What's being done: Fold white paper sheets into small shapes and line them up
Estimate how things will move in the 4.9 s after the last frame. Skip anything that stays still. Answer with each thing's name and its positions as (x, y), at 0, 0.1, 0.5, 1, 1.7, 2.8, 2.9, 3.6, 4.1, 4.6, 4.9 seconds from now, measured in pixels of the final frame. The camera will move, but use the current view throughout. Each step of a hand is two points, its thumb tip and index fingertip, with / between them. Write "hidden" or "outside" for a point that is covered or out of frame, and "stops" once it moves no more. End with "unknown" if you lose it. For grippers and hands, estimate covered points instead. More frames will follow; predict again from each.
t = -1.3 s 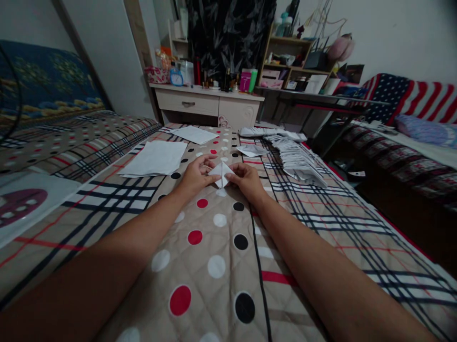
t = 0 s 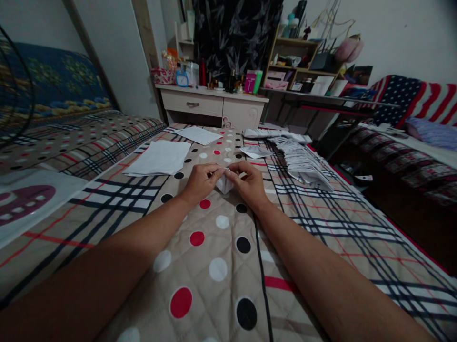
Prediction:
folded white paper boat: (225, 181) (225, 182) (226, 182) (230, 179) (226, 173) (226, 180) (224, 181) (222, 177) (223, 169) (230, 164) (230, 165)
left hand: (225, 170)/(227, 176) (225, 171)/(226, 176) (221, 172)/(223, 176) (213, 178)/(220, 179) (216, 176)/(210, 178) (222, 178)/(223, 176) (222, 176)/(222, 177) (216, 169)/(211, 173) (220, 166)/(213, 170) (232, 169)/(224, 182) (224, 164)/(221, 177)
right hand: (227, 170)/(228, 172) (226, 171)/(226, 172) (230, 173)/(227, 174) (244, 165)/(244, 168) (230, 174)/(236, 166) (226, 181)/(227, 182) (227, 180)/(227, 183) (232, 176)/(231, 178) (236, 170)/(237, 172) (225, 166)/(233, 178) (235, 159)/(237, 175)

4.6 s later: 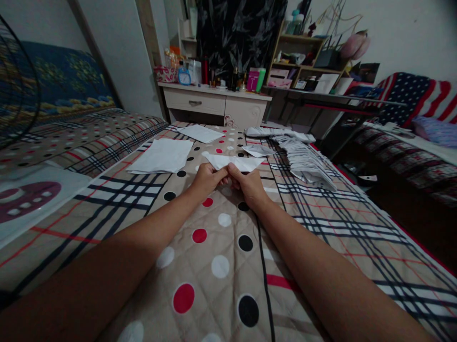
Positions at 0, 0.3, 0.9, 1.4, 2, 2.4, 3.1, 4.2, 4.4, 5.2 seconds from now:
folded white paper boat: (233, 162) (232, 163) (233, 167) (231, 166) (220, 167) (221, 164) (221, 166) (247, 171) (247, 171) (243, 171)
left hand: (234, 167)/(226, 180) (227, 162)/(223, 176) (233, 170)/(225, 168) (229, 169)/(221, 172) (208, 149)/(210, 167) (204, 146)/(213, 167) (215, 169)/(220, 162) (224, 173)/(226, 165) (216, 169)/(221, 165) (194, 172)/(198, 170)
right hand: (227, 164)/(235, 176) (237, 157)/(239, 174) (232, 165)/(236, 178) (245, 155)/(242, 177) (229, 167)/(236, 185) (236, 164)/(239, 175) (233, 166)/(232, 165) (266, 174)/(260, 162) (264, 173)/(258, 161) (255, 171)/(246, 167)

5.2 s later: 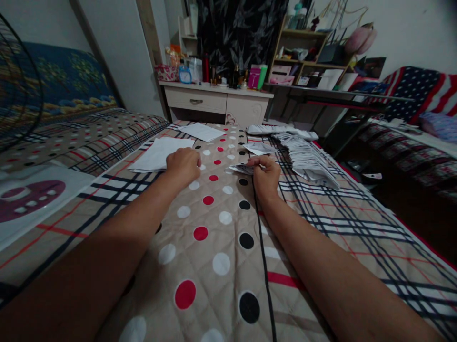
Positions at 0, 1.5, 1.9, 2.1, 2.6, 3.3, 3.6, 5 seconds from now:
folded white paper boat: (244, 169) (241, 170) (240, 170) (241, 169) (237, 172) (250, 168) (251, 168) (252, 147)
left hand: (195, 170)/(199, 168) (172, 173)/(175, 167) (175, 172)/(172, 170) (175, 172)/(173, 170) (169, 171)/(172, 169) (177, 168)/(175, 167) stops
right hand: (257, 169)/(248, 165) (254, 171)/(244, 167) (253, 171)/(244, 167) (253, 172)/(244, 168) (231, 177)/(225, 163) (256, 170)/(252, 165) (261, 167)/(257, 165) (262, 149)/(261, 150)

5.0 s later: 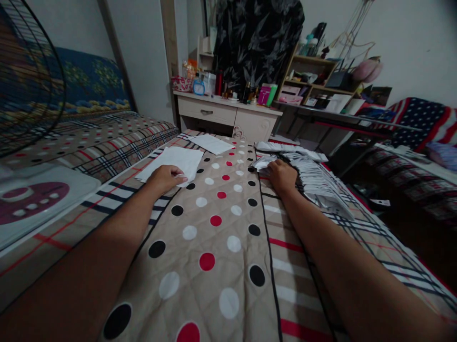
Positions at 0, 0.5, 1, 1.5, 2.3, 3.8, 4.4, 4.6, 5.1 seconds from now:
folded white paper boat: (262, 165) (261, 164) (262, 165) (260, 166) (263, 167) (280, 172) stops
white printed paper sheet: (174, 161) (174, 161) (174, 161) (174, 161) (176, 163) (253, 179) (244, 190) (250, 194) (242, 192)
left hand: (187, 180)/(183, 177) (187, 179)/(183, 177) (187, 179)/(183, 177) (187, 179)/(183, 177) (183, 179)/(183, 176) (228, 200)/(232, 191) (227, 194)/(225, 166) (234, 199)/(244, 192) (233, 195)/(225, 177)
right hand: (272, 167)/(270, 168) (269, 171)/(264, 154) (265, 167)/(265, 157) (266, 166)/(267, 160) (266, 166)/(275, 158) (268, 191)/(266, 192) (265, 197)/(272, 182) (262, 200)/(251, 187) (245, 204)/(253, 185)

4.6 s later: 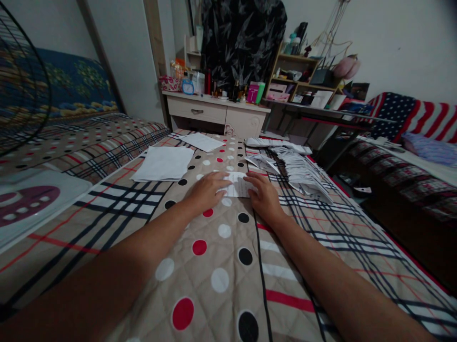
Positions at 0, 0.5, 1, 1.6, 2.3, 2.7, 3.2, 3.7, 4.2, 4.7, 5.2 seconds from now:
white printed paper sheet: (236, 184) (230, 184) (235, 180) (241, 185) (233, 181) (232, 180) (236, 186) (236, 173) (235, 179) (232, 181) (230, 184)
left hand: (225, 192)/(233, 185) (224, 189)/(216, 173) (223, 182)/(225, 181) (223, 189)/(230, 195) (222, 195)/(228, 196) (219, 190)/(222, 189) (222, 190)/(224, 198) (225, 180)/(216, 175) (221, 175)/(215, 167) (227, 180)/(221, 173) (218, 166)/(213, 178)
right hand: (250, 191)/(240, 180) (235, 196)/(242, 179) (251, 186)/(244, 183) (259, 186)/(251, 179) (240, 199)/(233, 194) (237, 197)/(234, 193) (252, 189)/(249, 177) (259, 175)/(258, 169) (256, 178)/(257, 170) (247, 186)/(251, 174) (254, 179)/(252, 190)

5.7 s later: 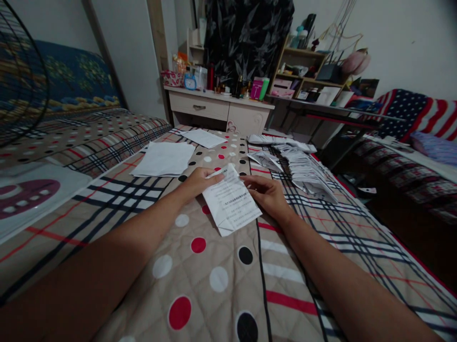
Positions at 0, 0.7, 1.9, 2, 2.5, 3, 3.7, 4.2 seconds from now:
white printed paper sheet: (231, 200) (230, 196) (242, 184) (241, 177) (233, 181) (230, 184) stops
left hand: (230, 176)/(226, 181) (224, 170)/(221, 173) (236, 199)/(247, 191) (230, 187)/(240, 185) (232, 187)/(226, 188) (224, 192)/(211, 197) (224, 201)/(220, 190) (211, 200)/(215, 192)
right hand: (242, 191)/(239, 180) (248, 191)/(241, 193) (258, 186)/(252, 181) (253, 186)/(250, 183) (242, 189)/(244, 193) (239, 194)/(241, 195) stops

